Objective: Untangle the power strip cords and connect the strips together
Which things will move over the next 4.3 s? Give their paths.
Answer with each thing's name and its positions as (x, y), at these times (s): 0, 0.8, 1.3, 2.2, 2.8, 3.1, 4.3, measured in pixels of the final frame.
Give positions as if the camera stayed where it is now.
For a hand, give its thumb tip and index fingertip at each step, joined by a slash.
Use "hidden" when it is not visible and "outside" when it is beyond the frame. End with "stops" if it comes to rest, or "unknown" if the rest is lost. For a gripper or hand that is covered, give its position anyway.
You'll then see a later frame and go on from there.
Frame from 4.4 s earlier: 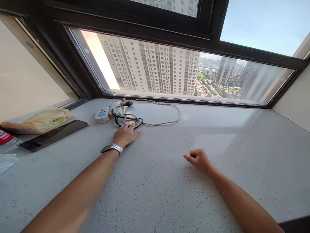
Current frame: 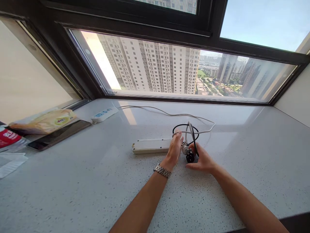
cream power strip with black cord: (152, 146) (149, 145) (149, 145) (148, 143) (147, 144) stops
white and blue power strip with grey cord: (105, 115) (104, 116) (103, 115) (102, 115) (103, 115) (103, 114) (96, 116)
left hand: (180, 132)/(184, 131) (189, 142)/(189, 141) (189, 142)/(187, 143) (184, 144)/(181, 130) (179, 137)/(180, 129) (181, 138)/(179, 133) (200, 151)/(200, 142)
right hand: (187, 165)/(190, 151) (196, 144)/(202, 142) (203, 140)/(203, 146) (213, 134)/(206, 137) (218, 136)/(214, 136) (220, 131)/(215, 130) (243, 131)/(243, 124)

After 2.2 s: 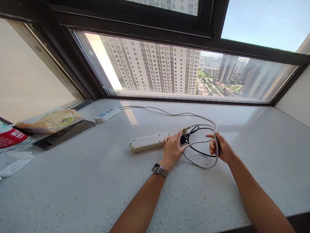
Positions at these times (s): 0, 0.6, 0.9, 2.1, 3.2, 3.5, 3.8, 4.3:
white and blue power strip with grey cord: (107, 115) (109, 114) (109, 113) (98, 115) (105, 115) (105, 114) (111, 114) (108, 113)
left hand: (185, 144)/(182, 129) (181, 136)/(181, 129) (182, 137)/(181, 133) (202, 151)/(202, 142) (203, 150)/(199, 146) (204, 132)/(200, 132) (212, 127)/(212, 120) (168, 142)/(166, 128)
right hand: (214, 134)/(207, 137) (220, 135)/(215, 136) (221, 131)/(216, 130) (244, 131)/(244, 124) (235, 132)/(225, 138) (214, 139)/(206, 149) (204, 151)/(202, 170) (183, 168)/(184, 182)

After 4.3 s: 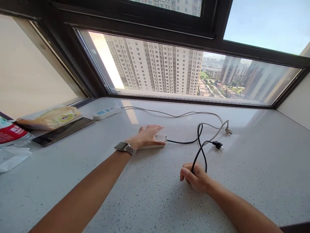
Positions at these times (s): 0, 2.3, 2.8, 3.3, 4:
cream power strip with black cord: (148, 142) (155, 179) (154, 179) (164, 177) (156, 180)
right hand: (181, 170)/(182, 184) (185, 158)/(193, 166) (185, 158)/(194, 165) (188, 157)/(188, 165) (192, 167)/(204, 171)

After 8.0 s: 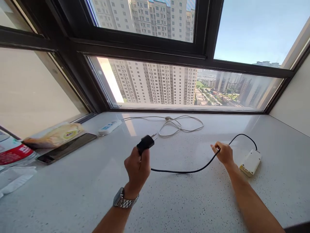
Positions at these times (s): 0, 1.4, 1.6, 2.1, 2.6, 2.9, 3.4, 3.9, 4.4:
cream power strip with black cord: (251, 163) (248, 167) (248, 167) (249, 168) (249, 163) (239, 159) (239, 160) (229, 153) (226, 148)
left hand: (145, 148)/(141, 157) (196, 168)/(194, 171) (192, 162)/(187, 172) (174, 152)/(172, 161) (186, 141)/(180, 150) (188, 138)/(182, 143) (154, 120)/(154, 126) (164, 123)/(164, 125) (194, 153)/(198, 153)
right hand: (213, 144)/(217, 150) (189, 169)/(190, 169) (189, 167)/(193, 166) (203, 148)/(205, 149) (202, 145)/(208, 153) (198, 155)/(198, 157) (203, 152)/(207, 154) (205, 154)/(215, 161) (218, 148)/(212, 154)

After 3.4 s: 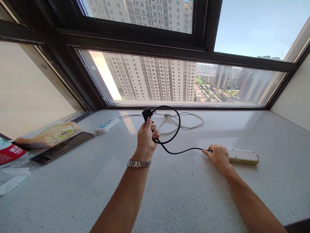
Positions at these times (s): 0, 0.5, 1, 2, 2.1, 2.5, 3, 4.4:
cream power strip with black cord: (241, 157) (231, 150) (231, 144) (207, 146) (207, 145) (186, 135) (199, 155) (227, 151)
left hand: (153, 117)/(153, 124) (162, 119)/(163, 122) (194, 151)/(199, 150) (218, 168)/(216, 169) (213, 162)/(213, 164) (172, 127)/(174, 132) (180, 137)/(179, 140) (186, 142)/(180, 151)
right hand: (203, 149)/(207, 151) (206, 151)/(217, 158) (220, 145)/(213, 151) (234, 138)/(218, 139) (234, 138)/(219, 138) (211, 156)/(210, 160) (185, 210)/(179, 196) (213, 157)/(204, 154)

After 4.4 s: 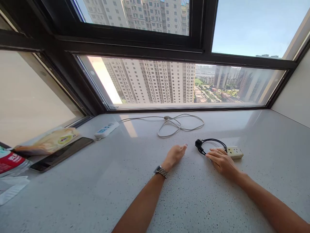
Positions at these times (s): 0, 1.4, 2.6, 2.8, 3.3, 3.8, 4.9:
cream power strip with black cord: (229, 153) (265, 138) stops
left hand: (187, 144)/(180, 154) (188, 151)/(182, 156) (171, 146)/(182, 145) (153, 145)/(158, 145) (107, 148)/(116, 152) (130, 146)/(139, 153) (159, 149)/(163, 164)
right hand: (215, 159)/(205, 156) (172, 133)/(176, 133) (179, 167)/(184, 173) (181, 172)/(189, 177) (203, 152)/(214, 157) (198, 159)/(209, 162) (188, 164)/(188, 173)

